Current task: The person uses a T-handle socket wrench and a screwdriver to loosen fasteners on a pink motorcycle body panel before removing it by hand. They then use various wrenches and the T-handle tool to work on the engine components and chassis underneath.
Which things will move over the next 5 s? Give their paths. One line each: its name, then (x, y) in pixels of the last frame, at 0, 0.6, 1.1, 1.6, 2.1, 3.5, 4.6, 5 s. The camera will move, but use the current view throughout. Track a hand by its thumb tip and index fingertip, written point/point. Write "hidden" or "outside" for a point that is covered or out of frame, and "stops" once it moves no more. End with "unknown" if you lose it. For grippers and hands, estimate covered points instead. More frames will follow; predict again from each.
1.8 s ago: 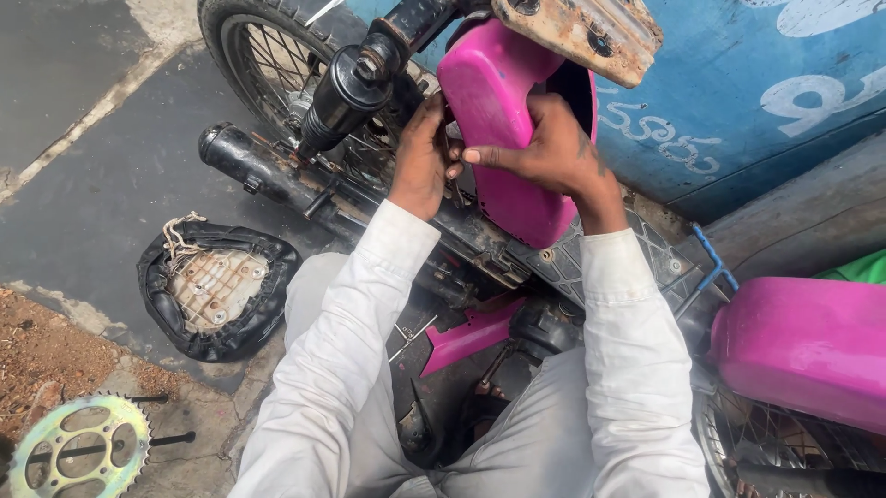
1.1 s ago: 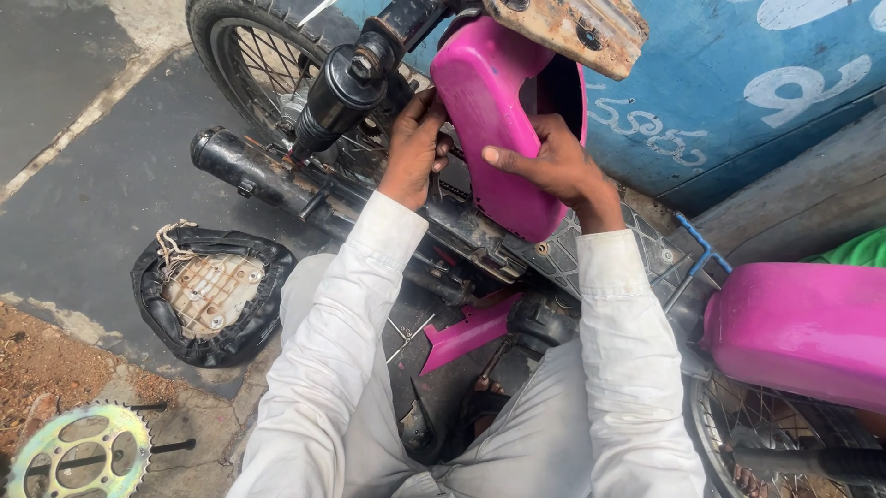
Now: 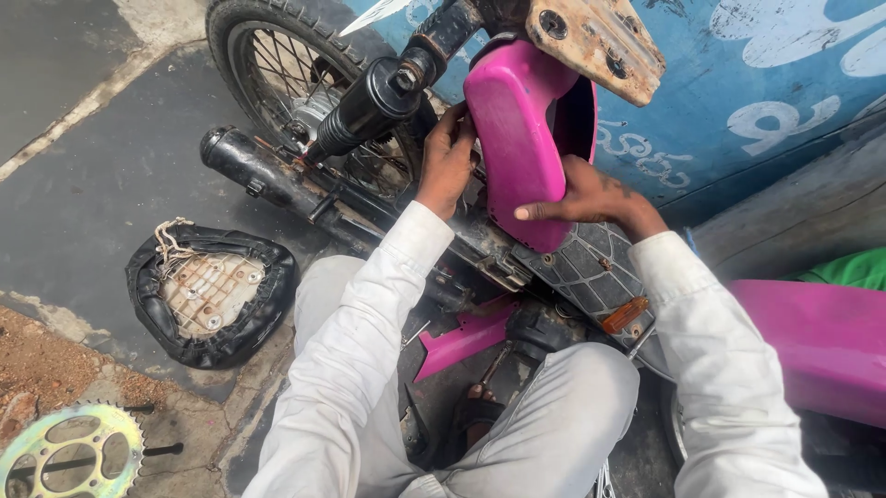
blue T-handle socket wrench: (642, 339) (642, 339) (642, 339) (642, 339) (642, 339) (667, 291) (695, 266) (715, 284)
small steel spanner: hidden hidden (455, 201) (433, 219) (504, 252) hidden hidden hidden
small metal fastener: hidden hidden (455, 119) (454, 139) (535, 252) hidden hidden hidden
left hand: (473, 114)/(480, 100) (463, 110)/(471, 102) (446, 124)/(452, 117) (448, 145)/(451, 137) (526, 265)/(530, 255) (630, 451)/(633, 382) (448, 91)/(457, 85) (457, 90)/(467, 80)
right hand: (524, 229)/(526, 184) (502, 166)/(506, 117) (526, 141)/(531, 110) (574, 145)/(565, 145) (542, 267)/(542, 250) (631, 299)/(662, 291) (677, 266)/(708, 267) (708, 268)/(726, 256)

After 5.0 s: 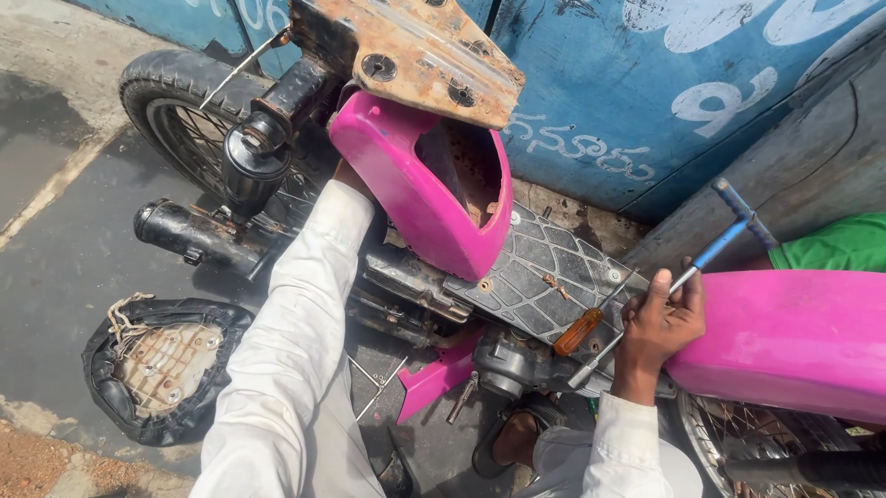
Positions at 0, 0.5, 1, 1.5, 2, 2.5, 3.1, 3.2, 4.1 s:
blue T-handle socket wrench: (670, 290) (666, 292) (652, 310) (603, 283) (665, 239) (683, 181) (626, 158) (636, 159) (635, 144)
left hand: (385, 130)/(396, 118) (372, 121)/(383, 106) (381, 129)/(392, 118) (376, 129)/(389, 118) (372, 129)/(385, 116) (368, 133)/(382, 122) (342, 120)/(357, 111) (324, 107)/(339, 97) (141, 83)/(175, 67)
right hand: (663, 274)/(682, 257) (666, 277)/(670, 262) (673, 285)/(672, 262) (719, 249)/(695, 191) (853, 251)/(780, 197) (844, 218)/(762, 215) (738, 179)/(723, 122) (729, 174)/(710, 116) (684, 135)/(662, 67)

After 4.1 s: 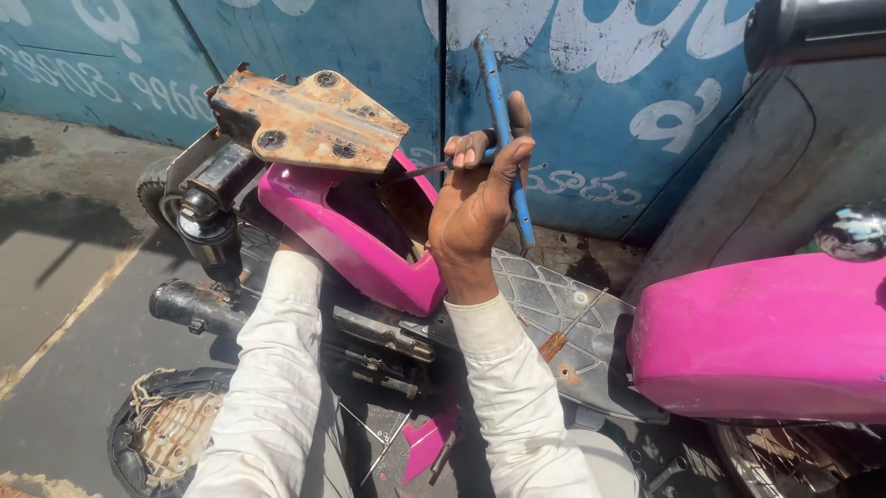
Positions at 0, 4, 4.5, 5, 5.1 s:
blue T-handle socket wrench: (446, 165) hidden hidden (834, 375) (732, 275)

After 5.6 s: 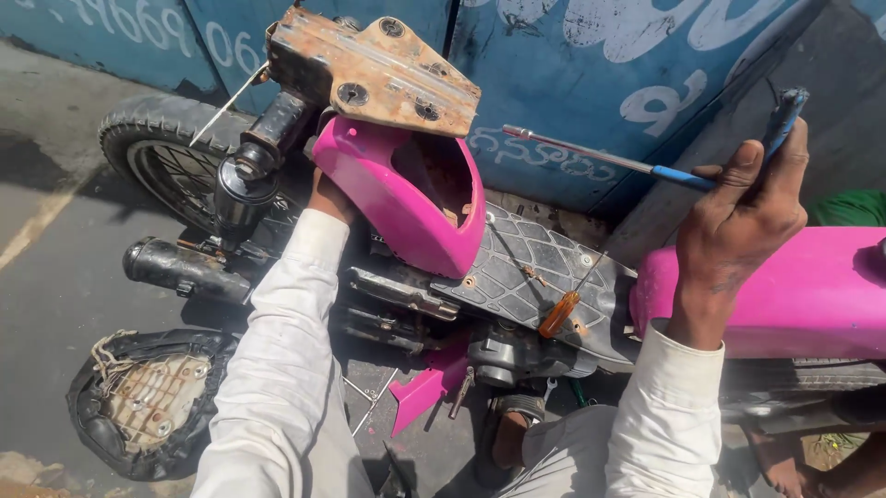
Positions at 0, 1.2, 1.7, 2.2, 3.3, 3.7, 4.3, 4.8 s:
blue T-handle socket wrench: (651, 170) (553, 81) (534, 90) (538, 82) (519, 106) (524, 109) stops
left hand: (353, 144)/(362, 130) (367, 181)/(371, 168) (380, 150)/(387, 139) (356, 146)/(367, 135) (364, 151)/(373, 135) (367, 161)/(380, 150) stops
right hand: (750, 146)/(786, 115) (616, 37)/(606, 42) (603, 42)/(606, 24) (609, 30)/outside (547, 56)/(585, 31) (562, 50)/(593, 33) (666, 102)/(602, 117) (615, 95)/(624, 45)

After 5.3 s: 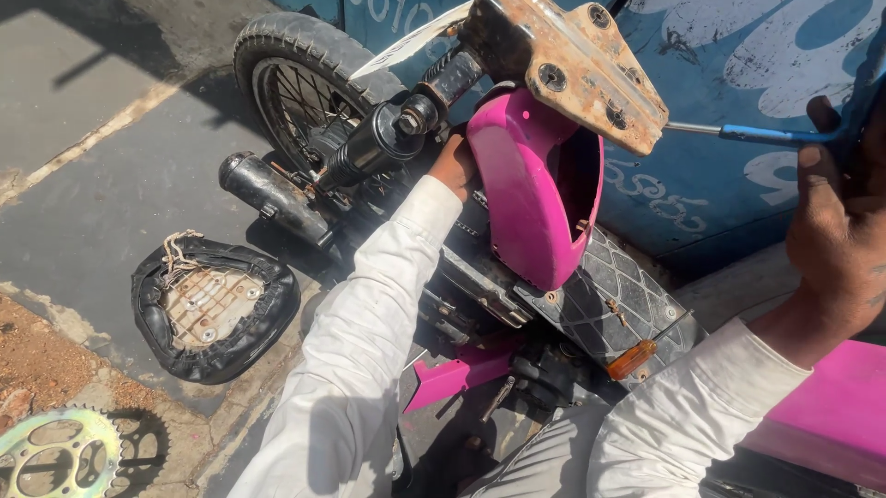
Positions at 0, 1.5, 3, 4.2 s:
blue T-handle socket wrench: (723, 131) (731, 135) (727, 151) (711, 146)
left hand: (493, 133)/(505, 131) (485, 133)/(500, 133) (483, 134)/(497, 134) (493, 117)/(509, 112)
right hand: (810, 154)/(863, 111) outside/(865, 119) (845, 146)/(826, 117) (808, 117)/(779, 172)

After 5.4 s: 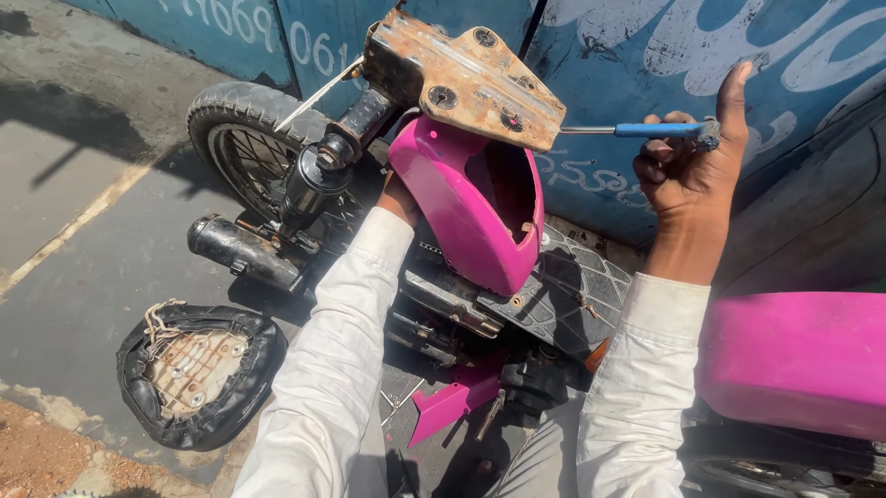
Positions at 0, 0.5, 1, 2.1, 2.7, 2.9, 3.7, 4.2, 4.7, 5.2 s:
blue T-handle socket wrench: (617, 130) (617, 154) (614, 134) (626, 135) (639, 142) (620, 156) (610, 147) (609, 139) (618, 124) (626, 122)
left hand: (421, 153)/(431, 143) (428, 154)/(440, 149) (425, 153)/(441, 151) (427, 154)/(439, 145) (430, 159)/(442, 158) (423, 160)/(436, 156) (415, 140)/(429, 132) (417, 144)/(429, 135) (420, 149)/(431, 139) (420, 152)/(432, 147)
right hand: (752, 74)/(673, 129) (690, 125)/(681, 106) (674, 108)/(684, 82) (740, 166)/(725, 120) (755, 131)/(745, 125) (754, 108)/(695, 139) (671, 95)/(681, 85) (673, 118)/(658, 134) (746, 161)/(737, 102) (746, 125)/(743, 101)

